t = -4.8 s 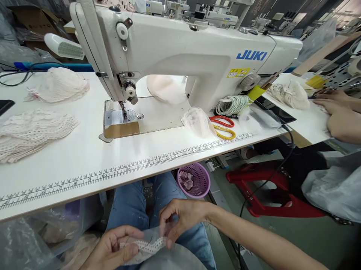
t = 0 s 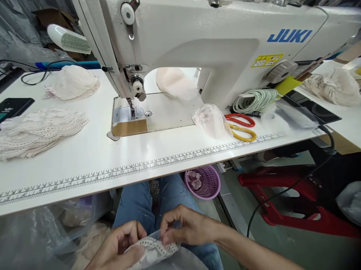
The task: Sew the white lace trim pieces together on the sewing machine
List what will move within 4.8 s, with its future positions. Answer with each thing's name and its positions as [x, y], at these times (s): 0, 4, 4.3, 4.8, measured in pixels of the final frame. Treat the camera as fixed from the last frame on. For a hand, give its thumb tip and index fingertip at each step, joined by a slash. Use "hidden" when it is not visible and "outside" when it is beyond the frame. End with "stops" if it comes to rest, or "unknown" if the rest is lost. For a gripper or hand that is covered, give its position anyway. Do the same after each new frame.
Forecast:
right hand: [158, 246]/[163, 247] [173, 249]/[163, 206] [169, 259]/[165, 247] [164, 263]/[160, 249]

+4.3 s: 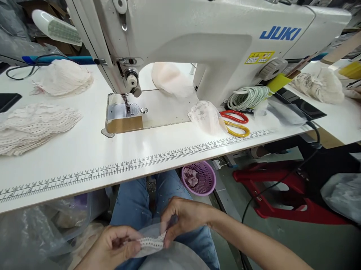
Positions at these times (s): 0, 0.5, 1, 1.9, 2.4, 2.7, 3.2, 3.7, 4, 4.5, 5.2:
white lace piece with sheer mesh: [149, 241] [143, 243] [142, 238] [143, 231] [139, 237] [144, 241] [146, 239] [148, 238] [148, 239] [147, 239] [138, 246]
left hand: [142, 240]/[143, 247] [143, 246]/[144, 242] [141, 241]/[138, 249] [148, 234]/[146, 241] [150, 241]/[141, 247] [151, 240]/[145, 251] [151, 244]/[147, 256] [154, 243]/[151, 258] [153, 246]/[156, 250] [150, 242]/[152, 248] [136, 247]/[136, 249]
right hand: [166, 252]/[162, 242] [162, 256]/[157, 243] [155, 257]/[155, 241] [148, 232]/[144, 220] [141, 237]/[140, 235] [142, 224]/[146, 231] [192, 191]/[186, 199] [165, 212]/[170, 215] [161, 227]/[156, 224] [171, 217]/[168, 200] [158, 254]/[149, 241]

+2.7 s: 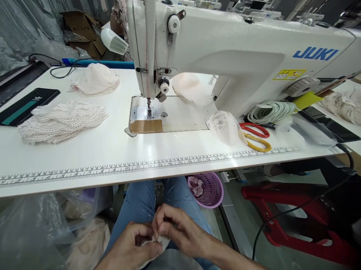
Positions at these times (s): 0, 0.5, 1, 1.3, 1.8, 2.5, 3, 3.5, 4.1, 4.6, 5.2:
white lace piece with sheer mesh: [158, 243] [159, 241] [159, 241] [160, 241] [160, 241] [154, 247] [149, 249] [148, 251] [153, 246] [167, 240] [169, 122]
left hand: [165, 243]/[155, 254] [165, 247]/[157, 259] [166, 247]/[161, 262] [164, 250]/[166, 255] [164, 245]/[163, 251] [153, 247]/[149, 250] [151, 256]/[149, 254] [153, 254]/[142, 258] [151, 257]/[133, 258] [143, 266]/[131, 260] [153, 123]/[157, 132]
right hand: [160, 225]/[162, 233] [205, 200]/[199, 208] [179, 217]/[183, 221] [175, 232]/[169, 228] [184, 223]/[179, 205] [176, 259]/[162, 244] [169, 268]/[157, 249] [165, 267]/[157, 250] [175, 266]/[165, 245] [183, 256]/[173, 239] [183, 141]/[186, 142]

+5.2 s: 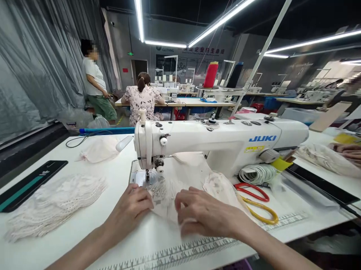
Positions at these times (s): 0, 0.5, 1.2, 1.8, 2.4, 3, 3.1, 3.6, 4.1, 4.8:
white lace piece with sheer mesh: [165, 198] [158, 199] [157, 197] [154, 196] [155, 200] [155, 200] [155, 201] [157, 199] [152, 192] [148, 182]
left hand: [150, 200]/[154, 210] [143, 209]/[151, 213] [140, 209]/[150, 213] [146, 200]/[147, 204] [143, 198]/[150, 200] [144, 196]/[149, 197] [143, 197]/[148, 194] [145, 197]/[151, 203] [145, 192]/[149, 191] [142, 181]/[149, 180]
right hand: [180, 226]/[184, 225] [163, 236]/[158, 225] [154, 222]/[157, 220] [157, 191]/[155, 181] [157, 187]/[154, 190] [157, 182]/[157, 186] [157, 182]/[157, 186] [161, 181]/[157, 180] [155, 189]/[154, 181] [154, 187]/[151, 178]

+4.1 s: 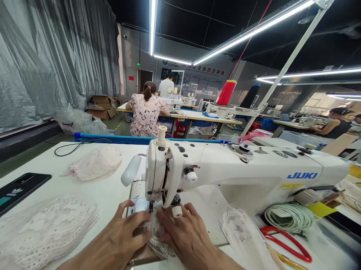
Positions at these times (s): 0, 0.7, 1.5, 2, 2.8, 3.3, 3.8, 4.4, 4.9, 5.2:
white lace piece with sheer mesh: [157, 236] [152, 218] [157, 218] [159, 217] [152, 217] outside hidden hidden hidden hidden
left hand: [148, 237]/[152, 234] [144, 218]/[153, 216] [145, 227]/[155, 225] [143, 227]/[155, 225] [138, 220]/[151, 216] unknown
right hand: [159, 229]/[159, 216] [158, 227]/[155, 212] [163, 230]/[164, 240] [161, 233]/[160, 243] [155, 238]/[158, 217] unknown

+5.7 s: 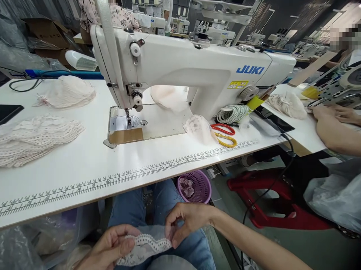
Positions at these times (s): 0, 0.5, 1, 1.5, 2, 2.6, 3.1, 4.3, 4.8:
white lace piece with sheer mesh: [146, 246] [148, 242] [147, 239] [145, 241] [144, 241] [145, 241] [138, 238] [114, 148] [114, 136]
left hand: [137, 237]/[142, 238] [149, 244]/[149, 239] [145, 243]/[145, 240] [145, 243]/[147, 244] [145, 234]/[145, 244] [143, 235]/[140, 250] [139, 240]/[139, 239] [124, 130]/[125, 135] [120, 121]/[121, 125]
right hand: [178, 259]/[165, 244] [155, 253]/[157, 240] [149, 244]/[158, 237] [143, 242]/[152, 238] [145, 241]/[153, 239] [145, 250]/[151, 242] [141, 235]/[146, 236] [142, 129]/[137, 134] [133, 133]/[130, 134]

